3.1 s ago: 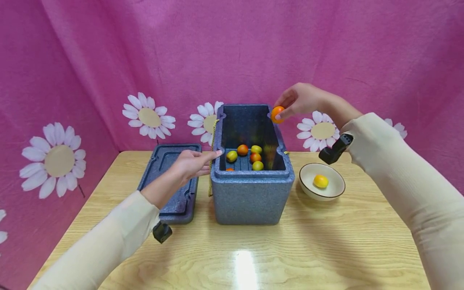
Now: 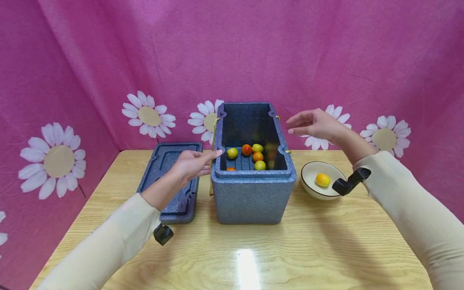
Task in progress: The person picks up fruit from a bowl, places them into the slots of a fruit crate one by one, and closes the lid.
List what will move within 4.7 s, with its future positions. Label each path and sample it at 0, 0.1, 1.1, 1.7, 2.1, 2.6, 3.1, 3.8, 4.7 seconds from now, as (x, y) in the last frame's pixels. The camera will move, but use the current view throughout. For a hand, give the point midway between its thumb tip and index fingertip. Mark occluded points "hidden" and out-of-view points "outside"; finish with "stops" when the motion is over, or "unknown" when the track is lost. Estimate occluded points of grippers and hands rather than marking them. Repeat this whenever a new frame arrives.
yellow round fruit: (323, 180) (323, 180) (323, 180) (318, 186) (317, 186) (316, 179) (313, 167) (307, 153) (294, 131)
right hand: (289, 128) (294, 134) (316, 170) (314, 183) (314, 186) (313, 176) (309, 165) (305, 152) (293, 129)

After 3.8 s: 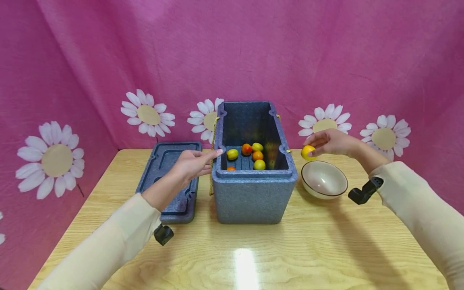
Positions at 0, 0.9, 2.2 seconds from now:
yellow round fruit: (308, 152) (295, 131) (244, 105)
right hand: (306, 151) (294, 129) (246, 104)

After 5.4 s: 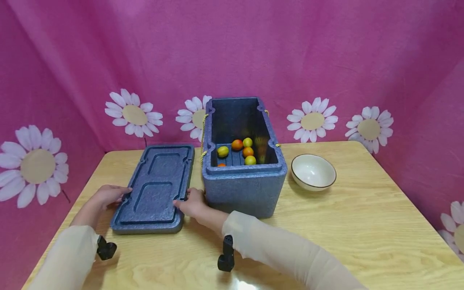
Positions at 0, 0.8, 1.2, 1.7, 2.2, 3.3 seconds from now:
blue-gray foam crate lid: (157, 186) (149, 169) (145, 151) (176, 128) (228, 116) (240, 84)
right hand: (186, 193) (183, 184) (184, 169) (225, 148) (273, 128) (286, 99)

